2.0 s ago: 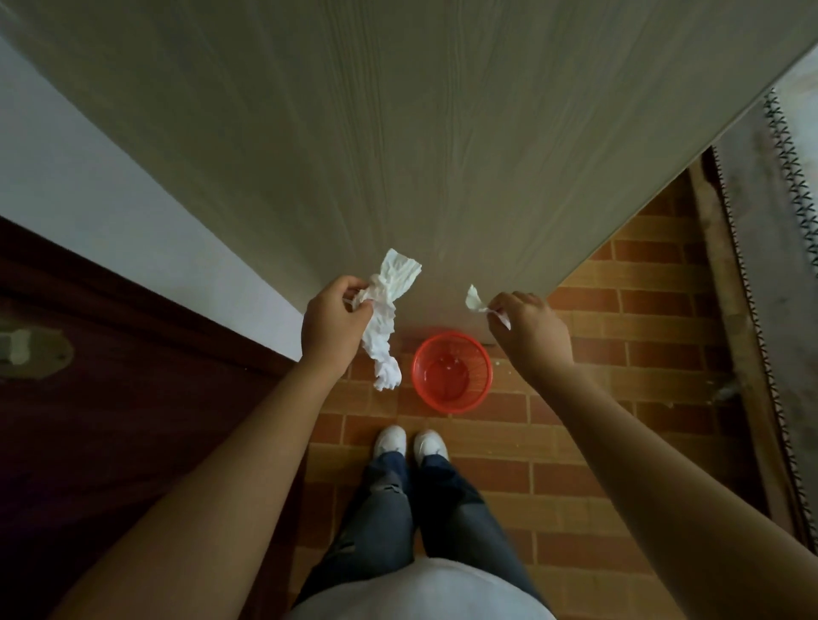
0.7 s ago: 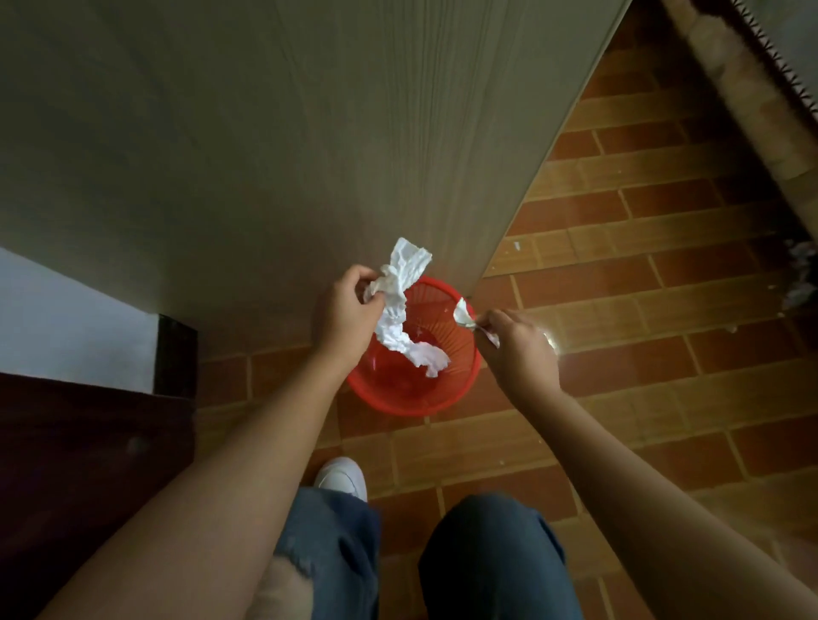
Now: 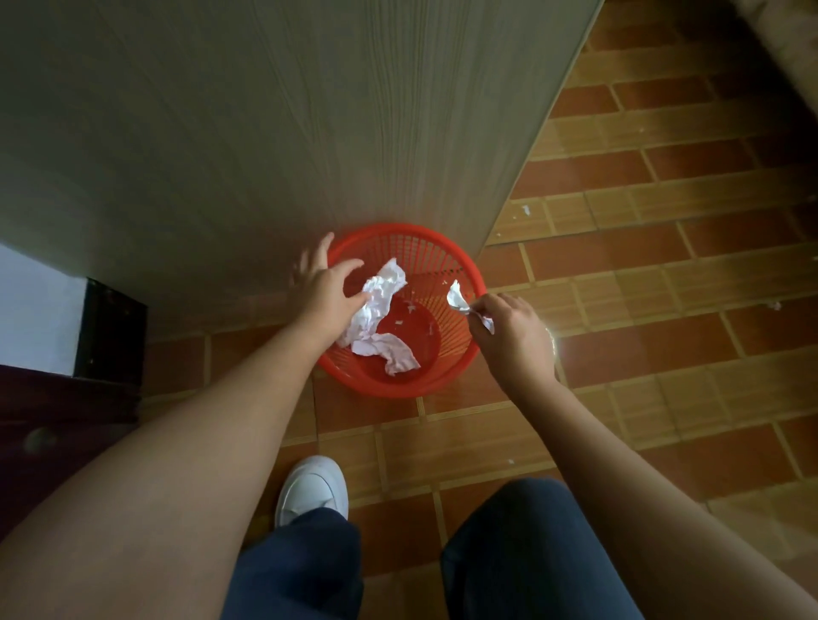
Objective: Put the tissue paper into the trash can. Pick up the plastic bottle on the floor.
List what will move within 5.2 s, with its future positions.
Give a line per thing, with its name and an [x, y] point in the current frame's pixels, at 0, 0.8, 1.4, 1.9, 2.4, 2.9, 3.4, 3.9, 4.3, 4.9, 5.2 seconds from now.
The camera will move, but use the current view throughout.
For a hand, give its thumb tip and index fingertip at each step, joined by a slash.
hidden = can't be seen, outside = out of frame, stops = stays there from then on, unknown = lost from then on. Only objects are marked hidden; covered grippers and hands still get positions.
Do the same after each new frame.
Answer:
large crumpled white tissue: [372, 320] [388, 352] [388, 352] [388, 352] [388, 352] [388, 352] hidden hidden hidden hidden hidden
small white tissue scrap: [463, 303] [406, 317] [425, 328] [425, 328] [425, 328] hidden hidden hidden hidden hidden hidden
left hand: [366, 292]/[359, 262] [310, 285]/[312, 261] [317, 279]/[313, 251] [399, 181]/[416, 140] unknown
right hand: [473, 312]/[473, 311] [423, 316]/[417, 306] [444, 309]/[440, 293] [586, 221]/[588, 165] unknown

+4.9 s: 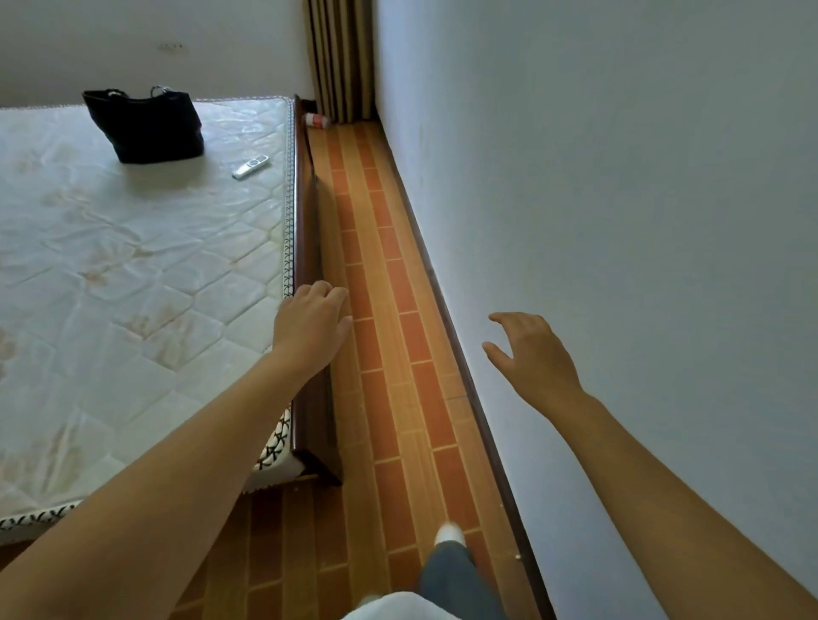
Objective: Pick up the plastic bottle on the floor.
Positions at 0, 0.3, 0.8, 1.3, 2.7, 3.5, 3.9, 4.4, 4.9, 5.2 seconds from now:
left hand: [350, 313]/[343, 288] [370, 226]/[361, 211] [362, 146]/[353, 137] [329, 83]/[323, 77] [307, 7]/[303, 2] outside outside [295, 48]/[290, 46] [301, 111]/[296, 108] [303, 122]/[294, 119]
right hand: [481, 341]/[490, 314] [468, 230]/[475, 215] [432, 136]/[434, 126] [382, 75]/[385, 70] outside outside outside [320, 40]/[319, 38] [322, 101]/[322, 98] [323, 113]/[322, 108]

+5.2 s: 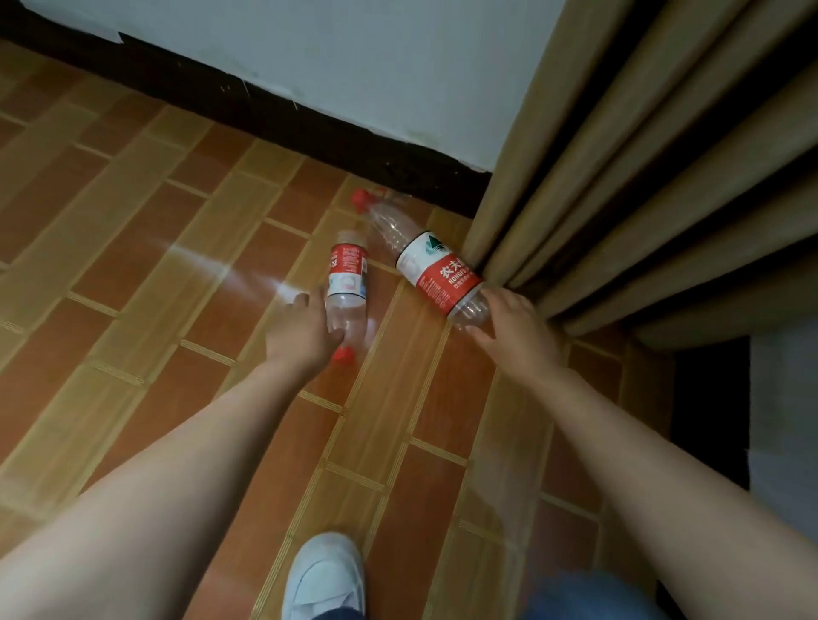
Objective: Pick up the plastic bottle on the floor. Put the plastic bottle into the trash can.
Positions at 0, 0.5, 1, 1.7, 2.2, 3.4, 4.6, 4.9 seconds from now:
small clear plastic bottle with red label: [346, 290] [349, 286] [350, 283] [311, 257] outside hidden hidden hidden
large clear plastic bottle with red label: [427, 262] [426, 258] [422, 259] [422, 232] outside hidden hidden hidden
left hand: [344, 326]/[319, 284] [356, 315]/[321, 281] [366, 312]/[334, 290] [328, 289]/[295, 267] outside unknown
right hand: [466, 325]/[481, 285] [452, 312]/[474, 270] [439, 319]/[473, 275] [438, 303]/[480, 253] outside unknown

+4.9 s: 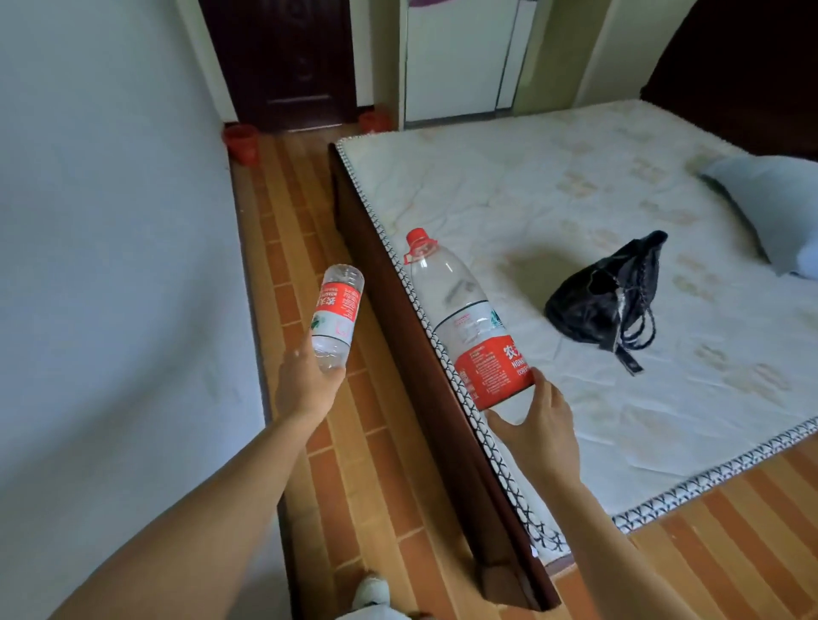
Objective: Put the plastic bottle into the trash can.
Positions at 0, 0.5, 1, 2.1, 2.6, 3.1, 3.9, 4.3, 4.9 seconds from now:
small clear plastic bottle with red label: [334, 322] [295, 313] [267, 224] [253, 94] [226, 66] [228, 56] [224, 37] [216, 25] [222, 27]
large clear plastic bottle with red label: [470, 329] [429, 299] [365, 206] [321, 84] [292, 61] [284, 51] [269, 29] [257, 19] [256, 18]
left hand: [347, 359]/[312, 330] [309, 343]/[273, 326] [278, 246]/[249, 235] [261, 107]/[239, 102] [234, 78]/[215, 72] [234, 66]/[218, 62] [230, 44]/[216, 43] [222, 31]/[210, 31] [231, 29]/[219, 32]
right hand: [482, 407]/[532, 365] [449, 364]/[486, 322] [380, 249]/[410, 220] [334, 106]/[353, 91] [299, 78]/[318, 68] [291, 67]/[309, 58] [277, 41]/[290, 33] [263, 30]/[277, 23] [270, 24]/[274, 18]

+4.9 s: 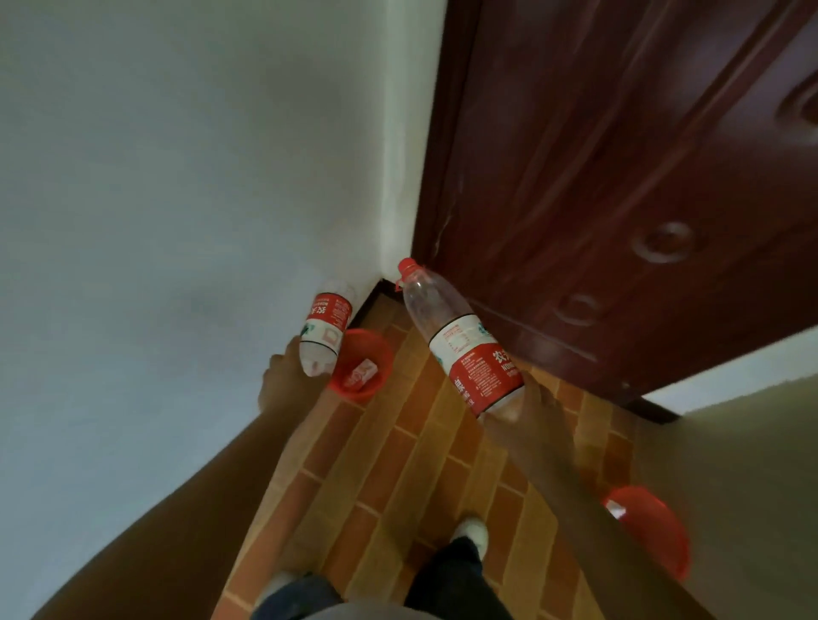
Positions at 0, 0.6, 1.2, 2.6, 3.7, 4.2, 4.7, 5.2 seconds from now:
small clear plastic bottle with red label: [326, 331] [341, 348] [356, 364] [348, 371] stops
large clear plastic bottle with red label: [461, 341] [444, 301] [409, 332] [390, 342] [382, 344] [377, 342] [368, 332] [364, 345]
left hand: [337, 366]/[307, 341] [356, 374]/[324, 361] [365, 379]/[347, 369] [341, 375]/[326, 372] [339, 384]/[333, 385] stops
right hand: [476, 415]/[522, 371] [471, 356]/[492, 313] [424, 367]/[440, 341] [402, 375]/[416, 350] [401, 373]/[410, 344] [393, 375]/[401, 353] [375, 374]/[387, 348] [370, 381]/[381, 358]

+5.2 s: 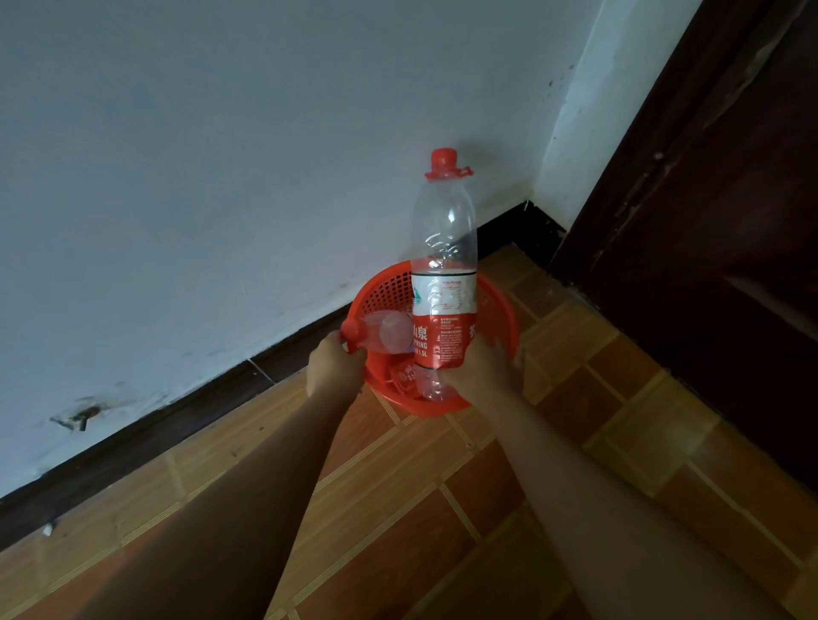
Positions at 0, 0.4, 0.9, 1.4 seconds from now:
large clear plastic bottle with red label: [444, 279] [450, 281] [453, 282] [461, 289]
right hand: [425, 363]/[470, 328] [425, 363]/[473, 335] [436, 371]/[487, 311] [451, 361]/[482, 315]

